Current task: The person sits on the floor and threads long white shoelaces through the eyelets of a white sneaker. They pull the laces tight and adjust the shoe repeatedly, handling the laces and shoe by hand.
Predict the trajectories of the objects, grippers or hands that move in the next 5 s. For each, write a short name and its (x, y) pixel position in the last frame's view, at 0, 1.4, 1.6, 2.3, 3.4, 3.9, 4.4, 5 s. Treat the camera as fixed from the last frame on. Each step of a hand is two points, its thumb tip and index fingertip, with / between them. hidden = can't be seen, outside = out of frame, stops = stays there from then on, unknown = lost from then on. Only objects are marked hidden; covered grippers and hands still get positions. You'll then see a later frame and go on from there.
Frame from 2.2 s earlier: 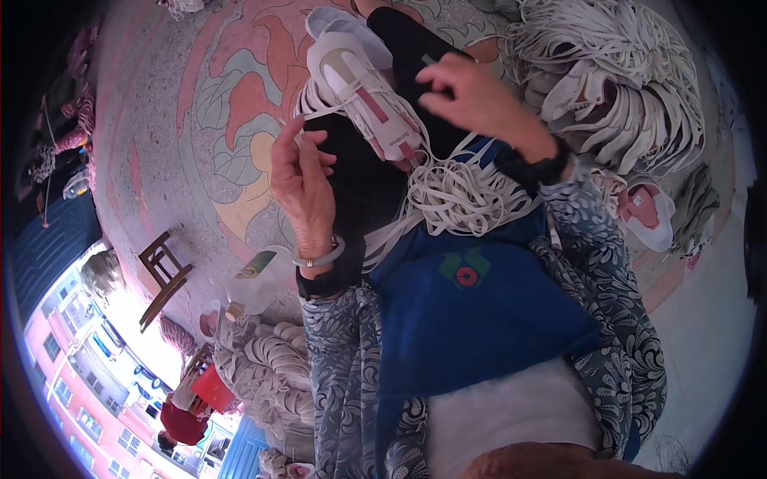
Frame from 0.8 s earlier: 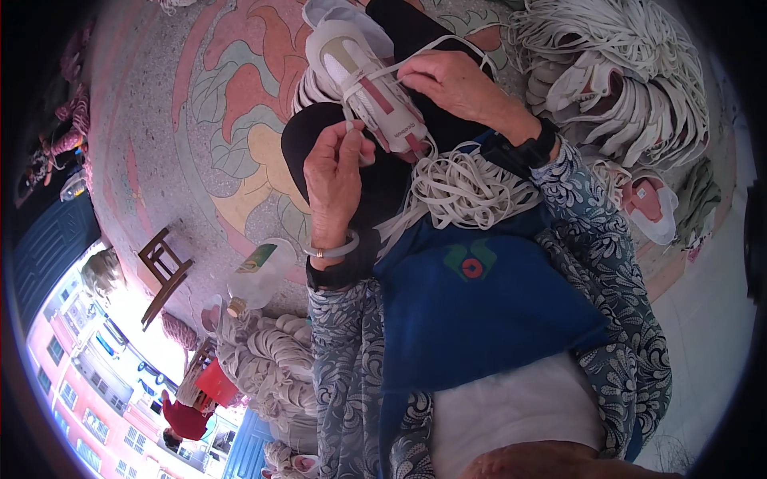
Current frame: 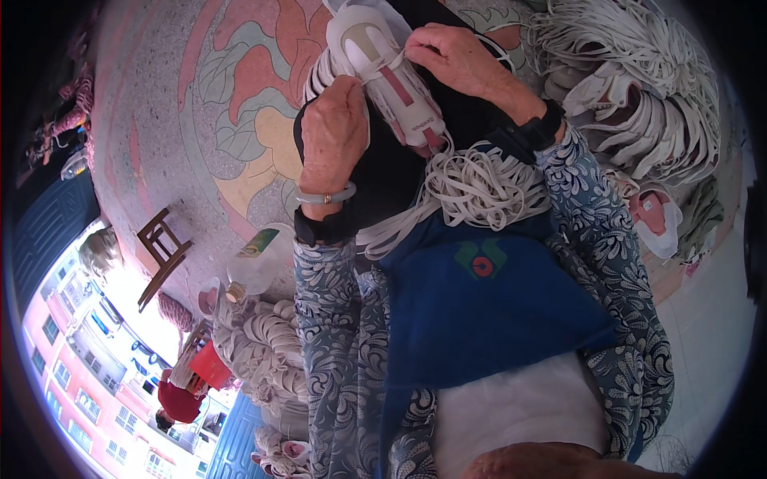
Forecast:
left hand: (359, 86)/(358, 88) (356, 84)/(357, 87) (351, 83)/(352, 87) (359, 79)/(360, 85) (357, 72)/(353, 82) (349, 78)/(348, 85) (363, 70)/(356, 78) (398, 83)/(352, 68)
right hand: (410, 52)/(412, 49) (401, 53)/(405, 52) (405, 53)/(408, 53) (408, 48)/(418, 55) (401, 54)/(404, 51) (395, 56)/(402, 58) (395, 50)/(402, 53) (395, 57)/(401, 52)

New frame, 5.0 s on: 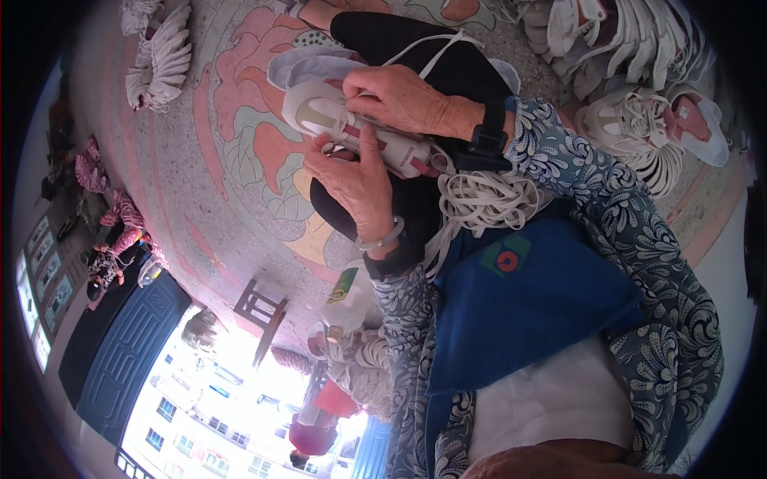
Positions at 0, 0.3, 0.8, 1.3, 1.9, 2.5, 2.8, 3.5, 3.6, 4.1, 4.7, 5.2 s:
long white shoelace: (345, 125) (344, 124) (344, 121) (347, 107) (351, 106) (352, 108) (351, 110) (349, 103) (346, 104) (350, 108) (354, 105) (350, 117)
left hand: (371, 129)/(327, 137) (366, 130)/(322, 135) (366, 122)/(323, 133) (365, 116)/(322, 125) (361, 113)/(328, 123) (360, 118)/(329, 126) (361, 124)/(337, 127) (357, 117)/(345, 115) (355, 120)/(342, 120) (352, 120)/(339, 125) (366, 122)/(356, 125) (364, 132)/(357, 135)
right hand: (354, 108)/(357, 99) (375, 127)/(355, 106) (376, 123)/(363, 95) (376, 111)/(360, 94) (388, 106)/(364, 97) (386, 112)/(365, 100) (387, 112)/(362, 96) (379, 110)/(350, 90) (380, 114)/(349, 88) (391, 107)/(363, 104) (389, 118)/(366, 112) (380, 131)/(364, 123)

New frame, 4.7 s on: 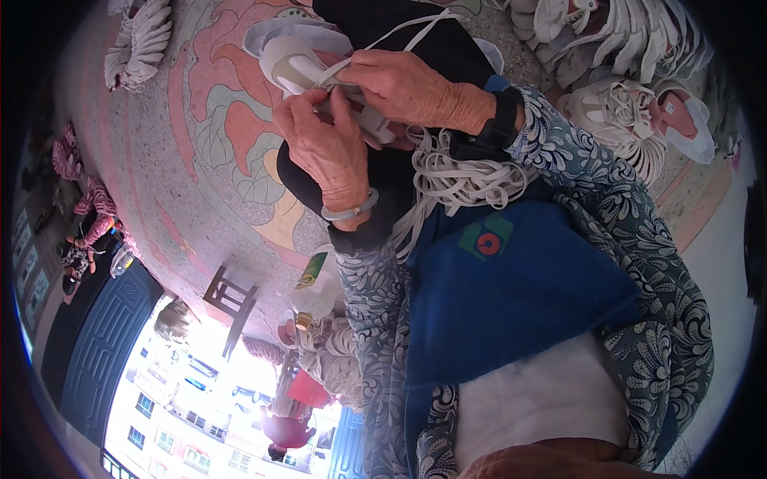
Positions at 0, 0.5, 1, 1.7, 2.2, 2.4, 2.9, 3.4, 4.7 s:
long white shoelace: (328, 74) (323, 85) (325, 95) (320, 86) (317, 85) (319, 78) (319, 73) (325, 76) (331, 92)
left hand: (340, 92)/(329, 95) (338, 101)/(330, 106) (351, 100)/(320, 89) (303, 106)/(300, 103) (315, 107)/(299, 101) (355, 117)/(303, 102) (329, 106)/(304, 87) (325, 106)/(318, 88) (294, 56)/(289, 55)
right hand: (365, 89)/(340, 81) (355, 101)/(338, 91) (420, 259)/(413, 251) (342, 103)/(349, 92) (333, 95)/(347, 84) (330, 99)/(346, 87) (334, 99)/(342, 86) (340, 92)/(347, 78) (366, 82)/(390, 95)

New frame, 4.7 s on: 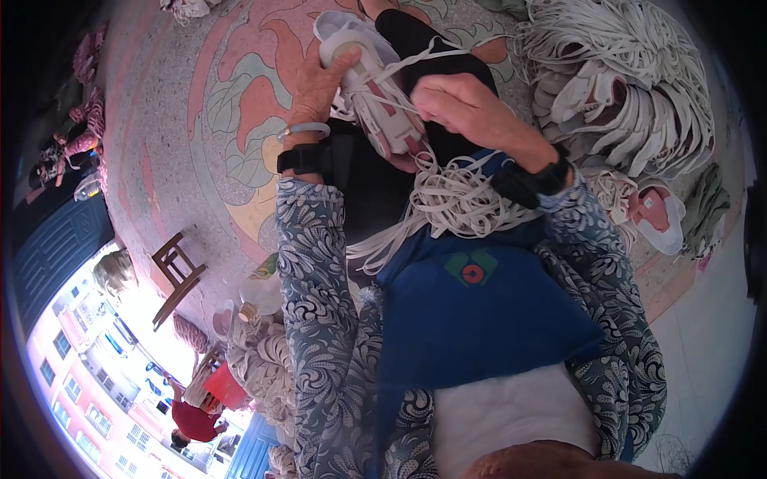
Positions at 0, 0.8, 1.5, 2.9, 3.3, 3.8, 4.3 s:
white sneaker with pink trim: (373, 93) (371, 96) (385, 87) (354, 96) (358, 83) (365, 79) (363, 74)
long white shoelace: (385, 92) (439, 98) (399, 88) (402, 111) (393, 95) (401, 87) (398, 79)
left hand: (357, 52)/(346, 50) (347, 54)/(347, 52) (377, 50)/(364, 49) (370, 135)/(330, 107) (398, 143)/(353, 112) (400, 147)/(357, 107) (389, 133)/(357, 102)
right hand: (419, 96)/(430, 116) (593, 155)/(598, 160) (415, 85)/(419, 85) (440, 118)/(437, 101) (422, 134)/(426, 108) (435, 115)/(437, 100) (432, 115)/(438, 99)

